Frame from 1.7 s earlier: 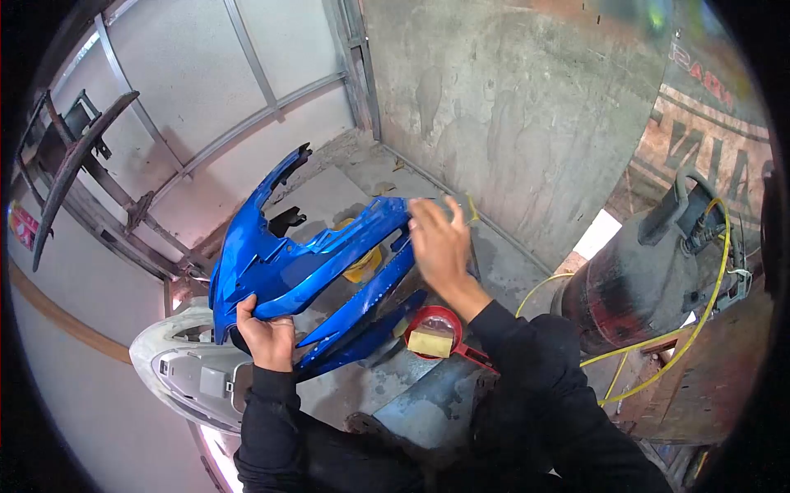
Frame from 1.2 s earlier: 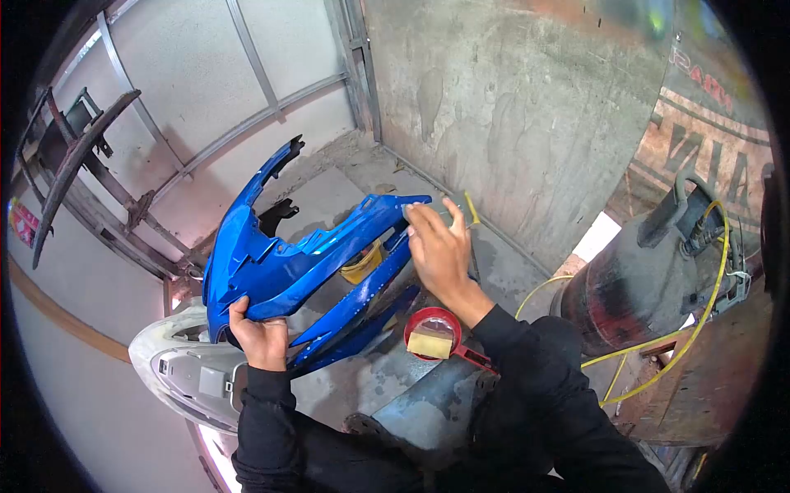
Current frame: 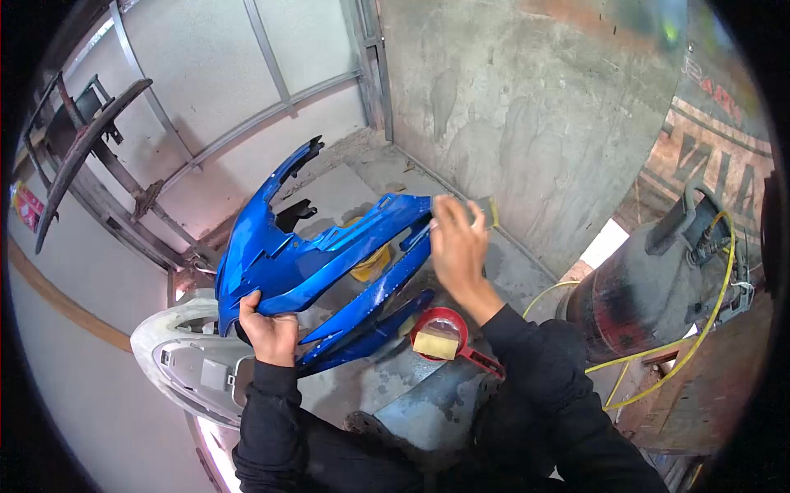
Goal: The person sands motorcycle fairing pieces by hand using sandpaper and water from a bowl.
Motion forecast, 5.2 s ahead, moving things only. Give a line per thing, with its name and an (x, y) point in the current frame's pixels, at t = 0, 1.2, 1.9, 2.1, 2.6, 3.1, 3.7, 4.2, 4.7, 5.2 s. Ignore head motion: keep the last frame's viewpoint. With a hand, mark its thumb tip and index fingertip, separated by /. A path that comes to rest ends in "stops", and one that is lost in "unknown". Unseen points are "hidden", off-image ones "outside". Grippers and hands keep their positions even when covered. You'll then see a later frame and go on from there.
grey and yellow sandpaper: (470, 213) (476, 212) (422, 219) (411, 222) (417, 219) (402, 222) (375, 240) (375, 236) (378, 238) (352, 257)
left hand: (254, 292)/(257, 271) (249, 289)/(255, 273) (256, 288)/(261, 278) (257, 286)/(261, 280) (262, 287)/(272, 274) (255, 284)/(265, 268) (262, 285)/(273, 271) (267, 282)/(276, 272) (270, 275)/(281, 264) (277, 272)/(285, 264)
right hand: (437, 225)/(439, 199) (442, 227)/(440, 195) (409, 251)/(394, 215) (396, 252)/(381, 218) (402, 242)/(391, 207) (392, 249)/(376, 215) (370, 269)/(348, 236) (363, 269)/(340, 242) (366, 272)/(350, 240) (350, 289)/(331, 258)

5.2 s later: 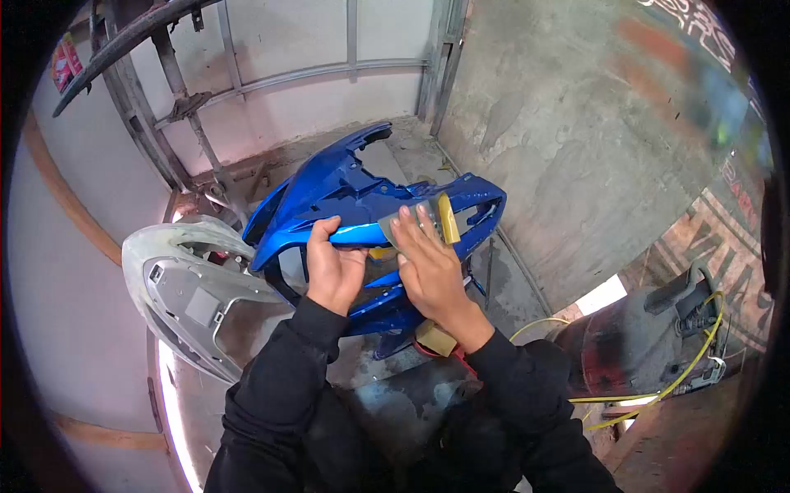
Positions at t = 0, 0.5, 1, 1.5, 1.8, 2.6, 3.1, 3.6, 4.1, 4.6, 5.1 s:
blue motorcycle fairing: (368, 219) (372, 215) (374, 212) (375, 217) (379, 211) (375, 212) (376, 208) (377, 206) stops
grey and yellow sandpaper: (422, 224) (455, 205) (462, 212) (460, 211) (477, 204) (508, 210) (463, 209) (469, 204) (459, 215) (432, 223) (444, 218)
left hand: (332, 216)/(342, 211) (332, 214)/(344, 207) (330, 208)/(343, 201) (330, 213)/(342, 204) (327, 211)/(340, 201) (318, 209)/(333, 197) (325, 206)/(336, 196) (338, 207)/(352, 199) (345, 201)/(361, 197) (357, 205)/(366, 202) (357, 210)/(371, 202)
right hand: (409, 255)/(402, 219) (431, 229)/(428, 194) (439, 238)/(435, 202) (435, 237)/(431, 199) (450, 226)/(448, 189) (483, 224)/(486, 188) (443, 239)/(435, 204) (442, 229)/(438, 194) (439, 241)/(433, 206) (415, 252)/(408, 218) (425, 246)/(418, 209)

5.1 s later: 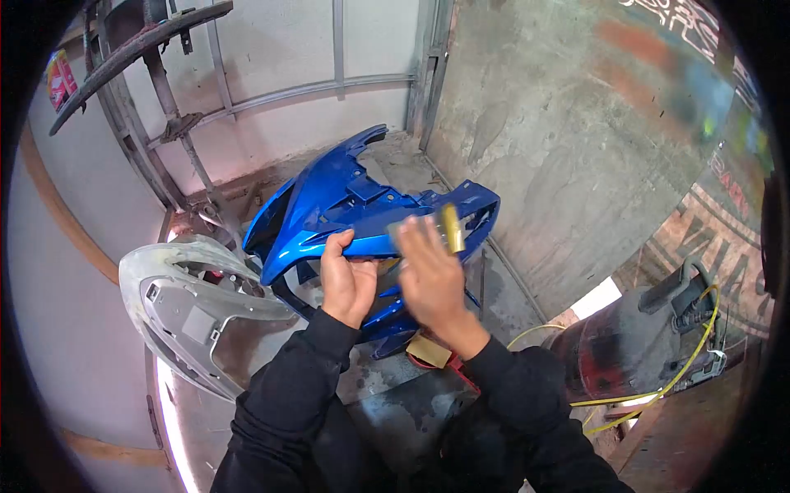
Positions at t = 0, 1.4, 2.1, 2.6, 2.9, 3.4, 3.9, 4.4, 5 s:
grey and yellow sandpaper: (430, 233) (448, 224) (440, 227) (468, 222) (450, 232) (408, 240) (398, 236) (416, 223) (404, 228)
left hand: (345, 229)/(358, 220) (336, 225)/(348, 221) (335, 229)/(347, 220) (328, 223)/(338, 219) (330, 224)/(342, 219) (333, 227)/(346, 223) (342, 226)/(359, 221) stops
right hand: (412, 261)/(404, 225) (428, 250)/(426, 217) (418, 255)/(413, 219) (449, 241)/(447, 209) (428, 254)/(425, 221) (394, 268)/(383, 233) (382, 268)/(374, 232) (400, 254)/(393, 220) (388, 259)/(376, 227)

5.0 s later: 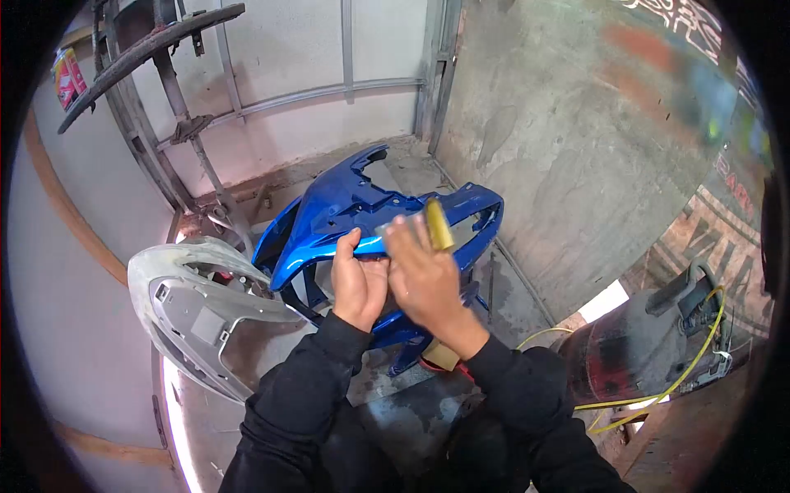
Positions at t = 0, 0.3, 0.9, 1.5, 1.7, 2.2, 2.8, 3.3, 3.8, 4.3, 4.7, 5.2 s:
blue motorcycle fairing: (370, 217) (369, 213) (368, 218) (364, 203) (365, 207) (363, 207) (361, 203) (367, 205) (370, 197) stops
grey and yellow sandpaper: (417, 230) (416, 230) (438, 218) (431, 213) (462, 202) (454, 217) (446, 217) (428, 236) (418, 227) (435, 204) (418, 219) (425, 207)
left hand: (353, 228)/(369, 220) (348, 221)/(361, 218) (346, 230)/(362, 221) (339, 227)/(355, 214) (339, 229)/(354, 219) (334, 227)/(353, 217) (338, 219)/(362, 209) (346, 215)/(371, 206) (342, 207)/(365, 200) (338, 210)/(363, 196) (330, 207)/(355, 195) (346, 207)/(372, 199)
right hand: (402, 261)/(390, 229) (401, 264)/(388, 230) (418, 257)/(405, 223) (417, 250)/(399, 218) (442, 233)/(432, 200) (438, 243)/(426, 213) (426, 246)/(421, 212) (415, 261)/(410, 224) (399, 264)/(390, 224) (411, 243)/(403, 204) (403, 254)/(393, 216) (407, 247)/(394, 212)

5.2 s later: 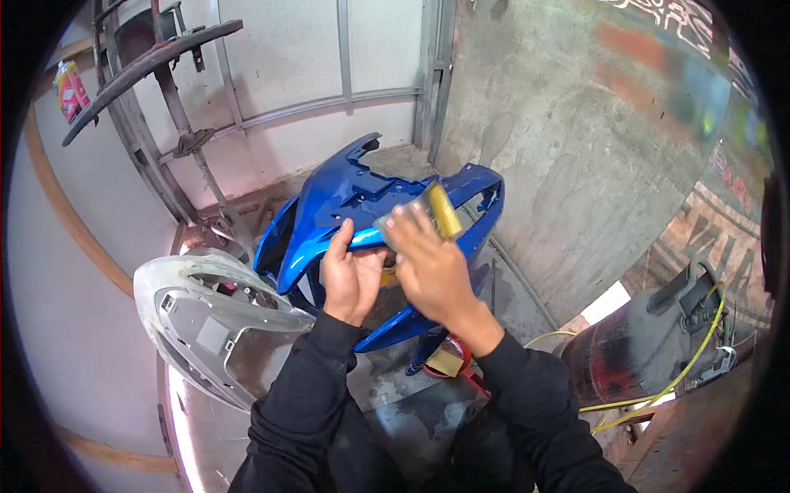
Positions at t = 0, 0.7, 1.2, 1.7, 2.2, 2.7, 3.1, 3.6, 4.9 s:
grey and yellow sandpaper: (422, 217) (447, 225) (459, 225) (450, 224) (441, 227) (446, 238) (415, 226) (445, 223) (457, 198)
left hand: (345, 218)/(370, 210) (341, 226)/(361, 217) (339, 231)/(359, 222) (345, 233)/(364, 223) (360, 229)/(383, 218) (356, 223)/(385, 215) (354, 220)/(384, 213) (363, 225)/(389, 212) (376, 228)/(387, 210)
right hand: (405, 256)/(392, 223) (428, 255)/(422, 220) (446, 249)/(438, 217) (434, 254)/(424, 221) (416, 260)/(416, 224) (423, 266)/(422, 229) (398, 261)/(390, 227) (419, 257)/(419, 219) (434, 233)/(415, 201)

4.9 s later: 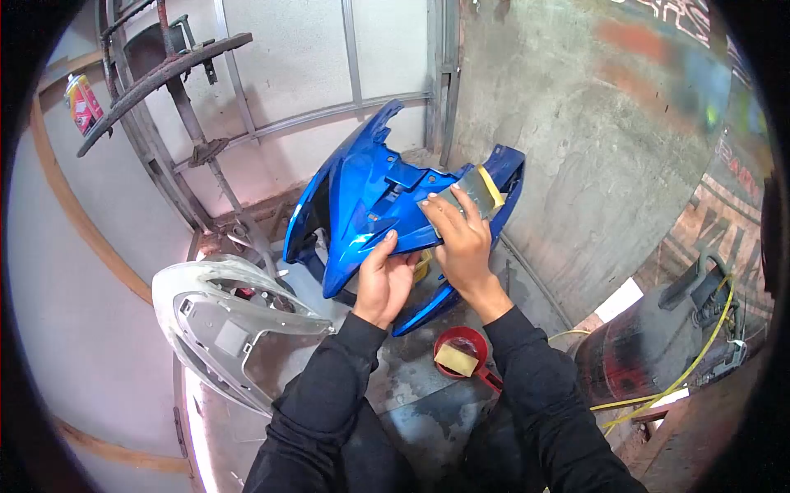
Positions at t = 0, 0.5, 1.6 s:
blue motorcycle fairing: (393, 203) (399, 220) (396, 222)
grey and yellow sandpaper: (467, 200) (467, 202) (440, 252)
left hand: (389, 230)/(399, 213) (329, 217)/(329, 210) (381, 252)/(379, 227)
right hand: (446, 234)/(426, 203) (450, 235)/(427, 214) (434, 285)/(419, 250)

